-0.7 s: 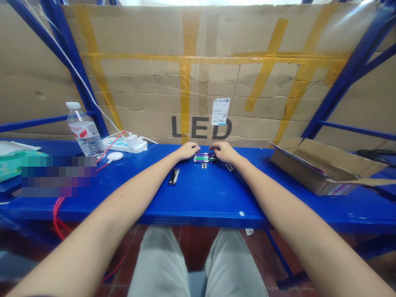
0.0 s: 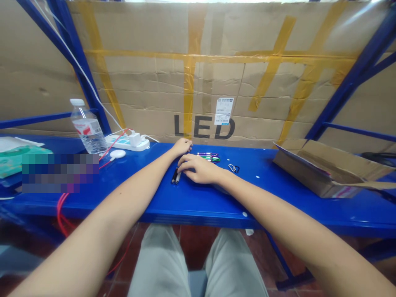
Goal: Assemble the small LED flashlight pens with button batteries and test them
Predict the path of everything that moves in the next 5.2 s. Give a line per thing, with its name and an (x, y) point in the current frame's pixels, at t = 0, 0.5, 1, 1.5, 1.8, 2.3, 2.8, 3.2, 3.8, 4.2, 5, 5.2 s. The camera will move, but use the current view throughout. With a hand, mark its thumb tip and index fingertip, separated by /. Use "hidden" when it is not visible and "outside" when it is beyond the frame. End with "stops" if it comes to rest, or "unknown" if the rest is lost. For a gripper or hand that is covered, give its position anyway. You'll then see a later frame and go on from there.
silver flashlight pen: (179, 176) (179, 176) (201, 182) (200, 181) (227, 165) (223, 162) (216, 164) (216, 165) (213, 155) stops
left hand: (191, 141)/(193, 147) (191, 141)/(193, 147) (191, 141)/(193, 147) (196, 154)/(200, 156) (202, 162)/(207, 166) (200, 166)/(207, 170) (201, 168)/(205, 170) (198, 167)/(203, 170) (218, 154)/(218, 154) (218, 155)/(218, 156) (215, 155)/(216, 154) (215, 155)/(214, 154)
right hand: (185, 171)/(178, 175) (187, 171)/(179, 176) (202, 171)/(198, 180) (200, 185)/(211, 183) (228, 168)/(232, 171) (227, 163)/(227, 166) (223, 168)/(214, 167) (222, 169)/(217, 170) (221, 161)/(213, 159) (217, 160)/(211, 158) (220, 152)/(215, 154) (220, 152)/(213, 152)

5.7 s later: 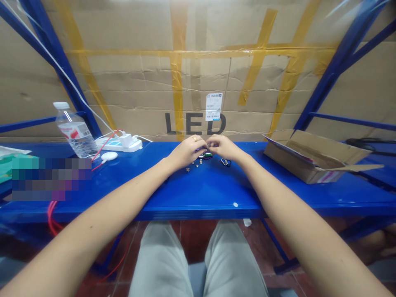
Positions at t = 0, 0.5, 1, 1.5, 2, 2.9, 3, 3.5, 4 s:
left hand: (206, 149)/(207, 150) (206, 149)/(206, 149) (206, 150)/(206, 149) (206, 146)/(205, 148) (206, 147)/(206, 146) (205, 147)/(207, 147) (203, 145)/(205, 145) (191, 161)/(196, 164) (198, 148)/(199, 149)

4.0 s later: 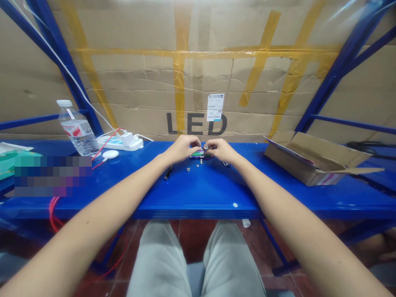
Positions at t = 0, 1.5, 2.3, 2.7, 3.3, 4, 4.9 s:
silver flashlight pen: (205, 148) (205, 147) (200, 143) (187, 136) (198, 143) (202, 145) (204, 149)
small silver metal piece: (188, 169) (188, 169) (188, 169) (189, 168) (203, 141) (205, 144) hidden
left hand: (199, 148)/(200, 149) (202, 146)/(204, 147) (203, 145)/(202, 144) (187, 128)/(186, 127) (201, 144)/(201, 144) (201, 142)/(201, 145) (203, 148)/(203, 151)
right hand: (206, 152)/(204, 151) (206, 154)/(205, 153) (199, 153)/(200, 150) (189, 167)/(188, 166) (204, 140)/(207, 142) (204, 145)/(208, 149) (205, 150)/(212, 156)

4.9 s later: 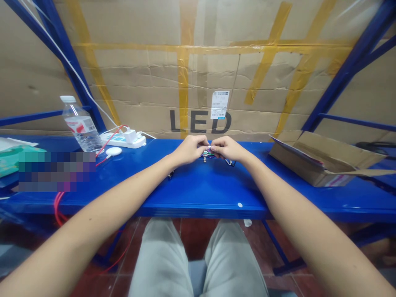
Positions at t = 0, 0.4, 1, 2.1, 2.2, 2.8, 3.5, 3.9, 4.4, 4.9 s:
end cap with carabiner clip: (229, 162) (229, 162) (229, 162) (218, 150) (217, 150) (212, 148) stops
right hand: (209, 149)/(216, 154) (209, 150)/(217, 155) (210, 145)/(215, 151) (213, 147)/(215, 145) (212, 145)/(214, 144) (209, 145)/(212, 145) (208, 146)/(214, 145) (209, 146)/(212, 145) (210, 148)/(210, 149) (210, 151)/(209, 149)

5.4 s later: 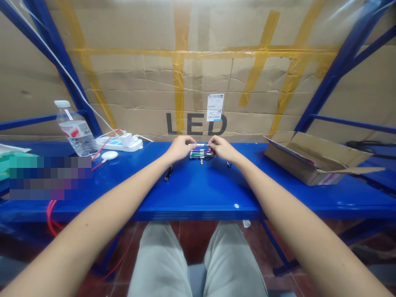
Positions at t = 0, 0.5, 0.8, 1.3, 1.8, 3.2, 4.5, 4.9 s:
left hand: (197, 145)/(197, 146) (203, 148)/(204, 144) (190, 121)/(204, 132) (188, 122)/(203, 133) (183, 120)/(204, 134) (182, 121)/(202, 135) (182, 122)/(202, 135) (189, 124)/(203, 137)
right hand: (211, 145)/(209, 145) (204, 149)/(206, 155) (204, 145)/(206, 150) (200, 152)/(204, 158) (199, 154)/(201, 159) (201, 151)/(203, 157) (202, 151)/(205, 158) (203, 151)/(208, 157)

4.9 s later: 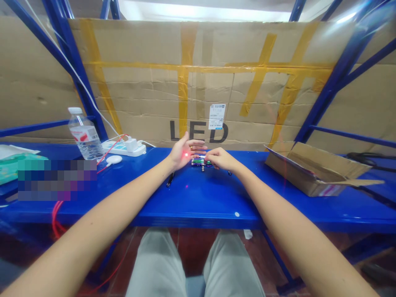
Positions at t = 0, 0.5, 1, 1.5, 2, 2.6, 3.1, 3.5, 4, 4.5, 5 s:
black flashlight pen barrel: (170, 180) (170, 180) (170, 180) (170, 180) (170, 180) (175, 178) (189, 177) (192, 181) (192, 181) (208, 173) (224, 165)
left hand: (192, 132)/(205, 144) (198, 151)/(198, 151) (196, 153)/(200, 154) (196, 154)/(205, 154) (182, 171)/(173, 170) (179, 174)/(179, 173) (193, 169)/(189, 170) (190, 169)/(190, 170) (195, 175)/(195, 175) (192, 161)/(195, 161) (201, 170)/(205, 171)
right hand: (205, 158)/(210, 164) (209, 153)/(207, 150) (213, 155)/(206, 157) (217, 156)/(205, 153) (219, 153)/(210, 149) (214, 157)/(207, 156) (217, 158)/(214, 161) (210, 165)/(208, 167) (211, 163)/(212, 166) (195, 180)/(202, 178) (223, 169)/(223, 166)

